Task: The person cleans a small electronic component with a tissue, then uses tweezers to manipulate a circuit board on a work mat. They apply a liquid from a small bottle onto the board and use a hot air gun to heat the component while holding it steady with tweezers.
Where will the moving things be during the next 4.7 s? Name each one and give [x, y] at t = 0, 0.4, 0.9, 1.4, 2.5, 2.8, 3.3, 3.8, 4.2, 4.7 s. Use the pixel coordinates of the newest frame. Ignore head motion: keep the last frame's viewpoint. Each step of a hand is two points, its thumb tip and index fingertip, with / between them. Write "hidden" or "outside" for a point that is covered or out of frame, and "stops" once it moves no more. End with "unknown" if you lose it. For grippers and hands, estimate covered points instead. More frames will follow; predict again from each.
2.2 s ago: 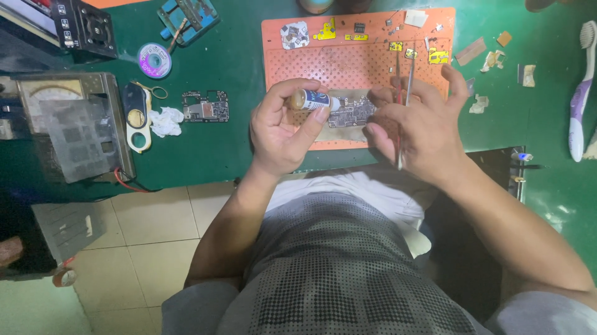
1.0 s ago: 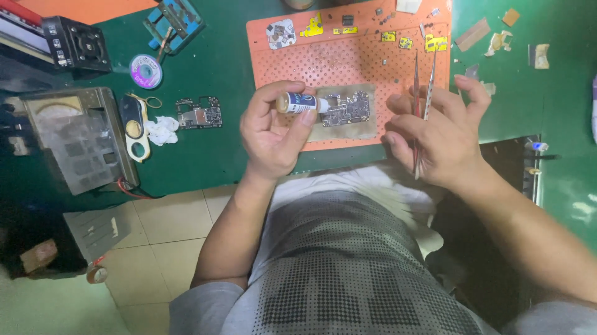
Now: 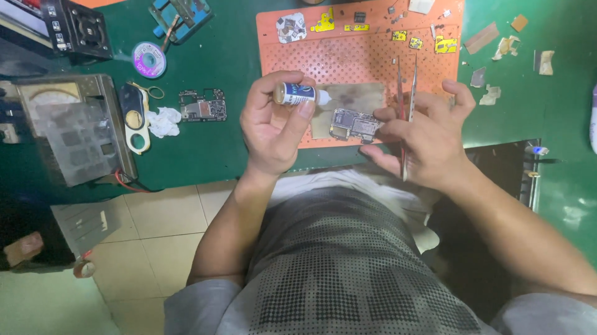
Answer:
small dropper bottle with blue label: [300, 94] [304, 96] [306, 97] [305, 97] [343, 104] [337, 99] [339, 100] [344, 102] [344, 101] [234, 20]
long metal tweezers: [406, 116] [409, 116] [409, 119] [408, 105] [400, 100] [398, 103] [399, 101] [399, 102] [401, 99] [413, 110]
small phone circuit board: [355, 126] [357, 126] [357, 127] [357, 118] [359, 107] [355, 106] stops
left hand: [308, 104]/[298, 81] [313, 107]/[300, 84] [314, 106]/[302, 84] [314, 106]/[301, 84] [351, 113]/[347, 94] [348, 108]/[343, 93] [349, 108]/[344, 92] [354, 110]/[349, 93] [354, 111]/[347, 94] [253, 33]/outside
right hand: [361, 147]/[382, 137] [362, 145]/[385, 135] [363, 145]/[384, 139] [371, 122]/[378, 122] [367, 119]/[380, 116] [363, 121]/[377, 118] [364, 120]/[378, 116] [367, 119]/[381, 116] [367, 120]/[382, 115] [376, 133]/[384, 129]

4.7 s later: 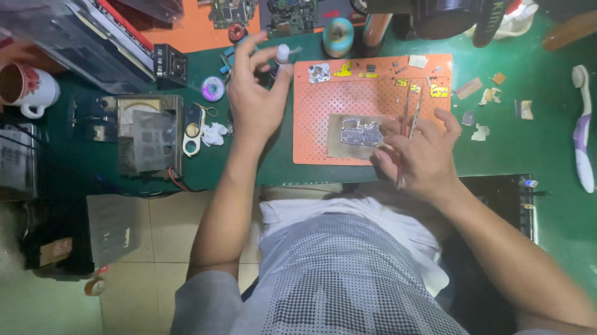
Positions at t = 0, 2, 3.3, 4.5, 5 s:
small dropper bottle with blue label: [281, 59] [278, 42] stops
long metal tweezers: [409, 133] [468, 145] [427, 144] [434, 147] [434, 141]
teal hot air gun with black hose: hidden hidden [308, 82] [306, 78] [334, 94]
left hand: [292, 69]/[266, 40] [83, 78]/[191, 44] [270, 91]/[313, 64] [260, 75]/[306, 47] [320, 115]/[345, 76]
right hand: [378, 149]/[386, 148] [438, 143]/[434, 129] [407, 145]/[412, 135] [413, 145]/[415, 135] [411, 141]/[416, 131]

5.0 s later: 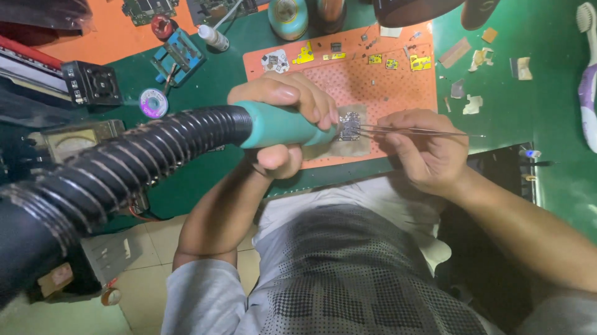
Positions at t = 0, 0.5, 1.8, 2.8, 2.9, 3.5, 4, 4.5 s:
teal hot air gun with black hose: [283, 127] [297, 119] [296, 127] [305, 128] [302, 125] [307, 124] [305, 127] [299, 127]
left hand: [270, 160]/[294, 98] [291, 154]/[310, 92] [297, 162]/[313, 98] [311, 160]/[325, 100] [309, 162]/[323, 97] [306, 159]/[325, 99] [305, 161]/[324, 100] [301, 164]/[319, 100]
right hand: [394, 135]/[398, 122] [392, 134]/[398, 121] [388, 140]/[398, 136] [400, 130]/[403, 116] [400, 131]/[404, 117] [393, 136]/[397, 131] [395, 132]/[401, 122] [393, 133]/[400, 121]

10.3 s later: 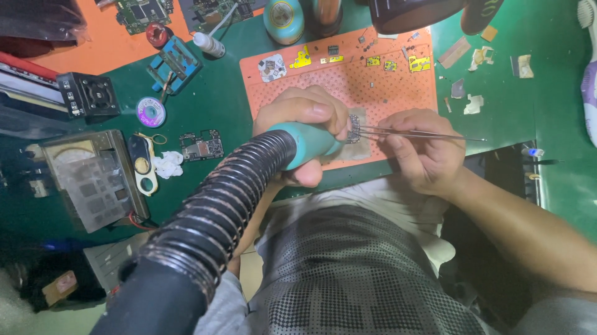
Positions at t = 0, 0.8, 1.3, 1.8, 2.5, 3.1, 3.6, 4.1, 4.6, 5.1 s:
right hand: [392, 132]/[400, 125] [390, 132]/[399, 125] [390, 132]/[398, 125] [390, 132]/[398, 126] [391, 133]/[399, 127] [389, 133]/[397, 126] [387, 134]/[394, 128] [389, 132]/[394, 128] [388, 132]/[396, 127] [373, 132]/[382, 127]

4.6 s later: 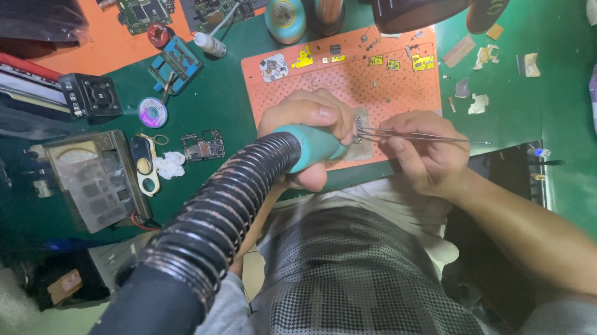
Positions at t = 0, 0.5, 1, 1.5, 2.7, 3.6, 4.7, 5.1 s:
teal hot air gun with black hose: [310, 147] [301, 146] [306, 148] [308, 146] [292, 145] [299, 147] [301, 149] [297, 146]
left hand: [329, 181]/[333, 117] [318, 177]/[324, 119] [324, 182]/[330, 119] [327, 176]/[330, 116] [301, 178]/[313, 118] [312, 176]/[318, 118] stops
right hand: [389, 134]/[398, 128] [374, 134]/[383, 128] [388, 135]/[397, 128] [387, 133]/[395, 129] [376, 136]/[382, 131] stops

